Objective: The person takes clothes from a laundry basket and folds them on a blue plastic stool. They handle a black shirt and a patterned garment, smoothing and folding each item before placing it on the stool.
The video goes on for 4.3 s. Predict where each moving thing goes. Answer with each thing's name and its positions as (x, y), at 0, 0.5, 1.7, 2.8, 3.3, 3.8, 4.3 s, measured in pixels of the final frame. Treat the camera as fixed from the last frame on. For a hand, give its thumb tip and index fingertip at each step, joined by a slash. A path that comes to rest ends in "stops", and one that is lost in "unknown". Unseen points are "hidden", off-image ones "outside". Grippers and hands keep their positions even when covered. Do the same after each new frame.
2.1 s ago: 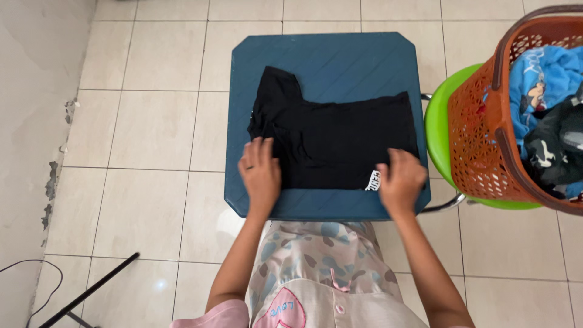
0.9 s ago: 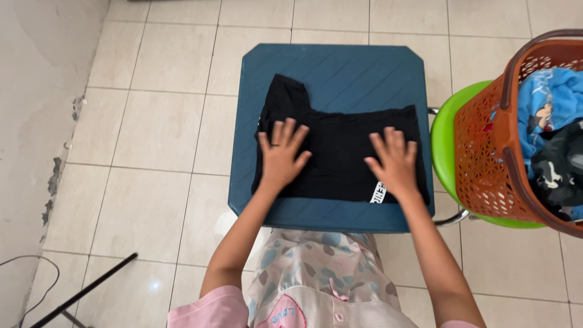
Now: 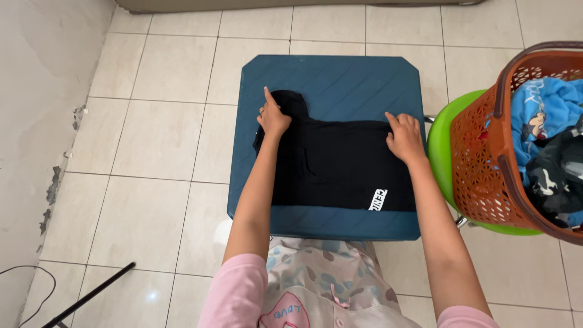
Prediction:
black T-shirt with white lettering: (335, 162) (337, 160) (339, 176) stops
left hand: (283, 119)/(264, 90) (281, 102)/(277, 90) (271, 174)/(273, 172) (281, 136)/(275, 139) (311, 151)/(315, 138) (336, 157)/(338, 138) (308, 156)/(303, 136)
right hand: (390, 135)/(387, 115) (397, 136)/(402, 131) (414, 163)/(413, 158) (331, 165)/(335, 143) (403, 149)/(415, 142) (412, 143)/(423, 144) (343, 163)/(353, 142)

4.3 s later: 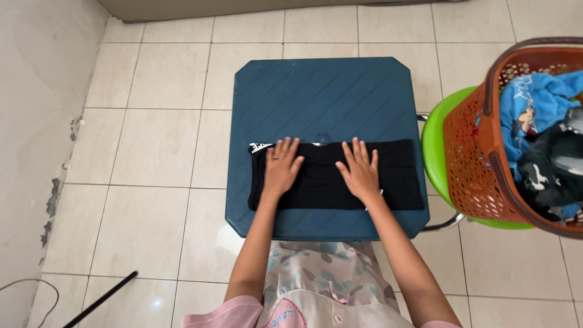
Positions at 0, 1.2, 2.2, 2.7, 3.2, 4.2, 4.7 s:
camouflage patterned shorts: (552, 162) (552, 162) (546, 148) (564, 111) (400, 117) (328, 160) (342, 156)
left hand: (301, 158)/(296, 139) (493, 156)/(515, 133) (560, 171)/outside outside (409, 136)/(413, 89) (316, 205)/(318, 173) (304, 170)/(309, 159)
right hand: (337, 163)/(345, 142) (502, 194)/(517, 167) outside outside (429, 146)/(446, 113) (347, 153)/(353, 147) (379, 138)/(380, 137)

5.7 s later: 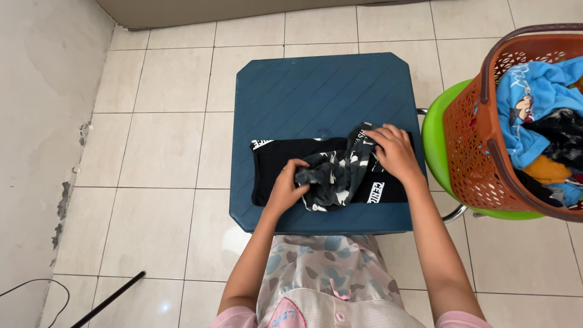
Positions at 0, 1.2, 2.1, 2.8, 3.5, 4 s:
camouflage patterned shorts: (337, 171) (335, 146) (356, 123) (359, 130) (343, 184) (331, 170)
left hand: (306, 184)/(303, 164) (299, 121)/(296, 114) (305, 71)/(302, 60) (296, 122)/(298, 113) (287, 231)/(290, 221) (270, 183)/(264, 179)
right hand: (377, 148)/(367, 131) (390, 125)/(398, 120) (401, 128)/(412, 118) (442, 163)/(441, 156) (438, 223)/(438, 214) (365, 120)/(368, 115)

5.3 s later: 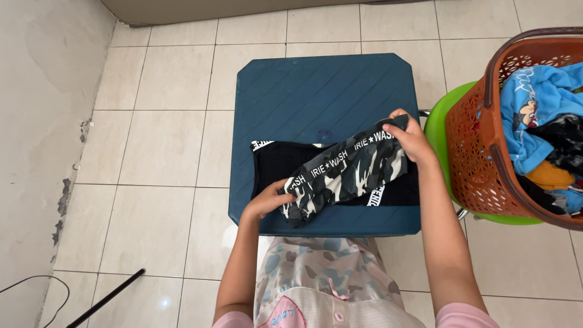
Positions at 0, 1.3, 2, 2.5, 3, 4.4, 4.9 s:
camouflage patterned shorts: (346, 170) (333, 161) (333, 167) (336, 171) stops
left hand: (293, 198)/(299, 181) (278, 153)/(268, 148) (274, 164)/(262, 154) (338, 213)/(337, 205) (332, 195)/(338, 203) (324, 175)/(310, 147) (320, 169)/(312, 146)
right hand: (384, 125)/(390, 123) (392, 156)/(400, 144) (387, 170)/(400, 152) (338, 149)/(331, 137) (336, 150)/(336, 141) (388, 142)/(400, 125) (391, 136)/(398, 134)

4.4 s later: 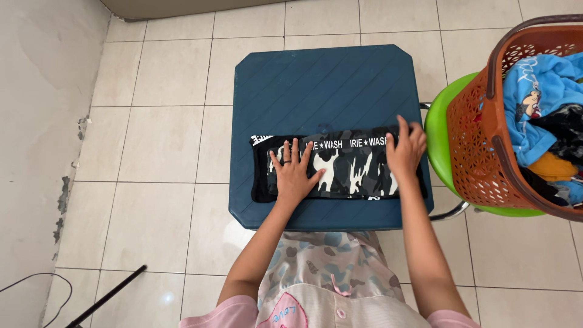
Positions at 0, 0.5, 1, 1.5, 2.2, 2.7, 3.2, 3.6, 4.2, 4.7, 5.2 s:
black T-shirt with white lettering: (337, 168) (337, 168) (337, 168) (337, 168) (337, 168) (337, 168) (330, 166) (300, 167) (298, 165) (290, 163) (293, 163)
camouflage patterned shorts: (335, 165) (335, 165) (335, 165) (335, 165) (335, 165) (336, 169) (333, 167) (292, 167) hidden hidden hidden
left hand: (324, 170)/(310, 142) (320, 164)/(311, 141) (336, 157)/(331, 135) (334, 149)/(329, 131) (334, 145)/(332, 133) (339, 151)/(332, 131) (340, 150)/(333, 129) (304, 144)/(316, 129) (289, 164)/(278, 136) (270, 160)/(248, 140) (267, 153)/(261, 130)
right hand: (388, 136)/(400, 119) (391, 130)/(397, 128) (373, 151)/(393, 134) (387, 155)/(410, 136) (391, 136)/(401, 136) (385, 148)/(406, 156) (385, 144)/(389, 143) (327, 151)/(332, 139) (333, 156)/(333, 136) (307, 161)/(312, 138) (308, 160)/(313, 137)

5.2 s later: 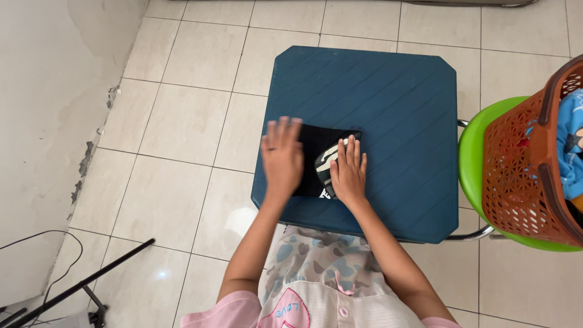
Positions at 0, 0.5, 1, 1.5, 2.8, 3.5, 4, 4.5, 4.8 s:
black T-shirt with white lettering: (317, 161) (317, 161) (317, 161) (322, 161) (356, 164) stops
left hand: (295, 148)/(294, 124) (316, 151)/(314, 132) (312, 151)/(311, 133) (310, 154)/(306, 146) (334, 143)/(328, 136) (327, 148)/(332, 125) (353, 157)/(351, 136) (337, 160)/(313, 156) (337, 154)/(321, 152)
right hand: (333, 162)/(342, 140) (333, 163)/(342, 141) (339, 161)/(367, 142) (342, 155)/(348, 143) (385, 147)/(386, 147) (380, 147)/(392, 129) (360, 156)/(367, 135) (373, 159)/(392, 157) (374, 158)/(388, 152)

